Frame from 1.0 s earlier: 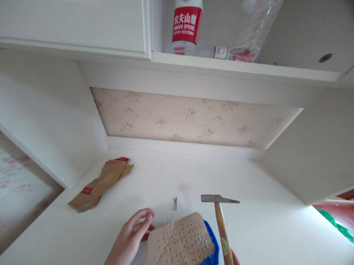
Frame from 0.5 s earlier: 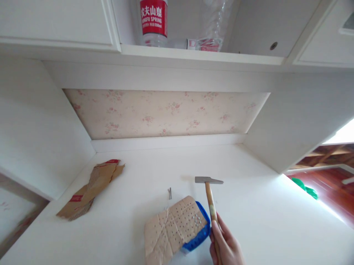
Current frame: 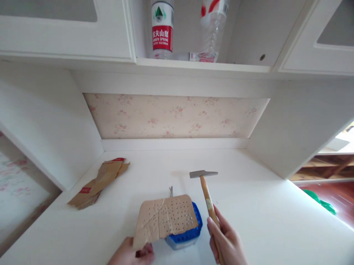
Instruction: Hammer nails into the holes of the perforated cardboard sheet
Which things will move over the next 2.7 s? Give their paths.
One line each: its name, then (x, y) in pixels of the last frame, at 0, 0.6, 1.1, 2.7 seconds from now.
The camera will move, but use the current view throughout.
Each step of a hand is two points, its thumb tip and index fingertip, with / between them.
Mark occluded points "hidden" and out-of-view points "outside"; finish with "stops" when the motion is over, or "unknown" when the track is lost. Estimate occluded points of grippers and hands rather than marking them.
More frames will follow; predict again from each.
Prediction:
small hammer with wooden handle: (206, 194) (202, 173) (198, 174) (199, 176)
right hand: (209, 214)/(208, 204) (202, 184)/(201, 179) (199, 185)/(199, 180) (200, 184)/(199, 184)

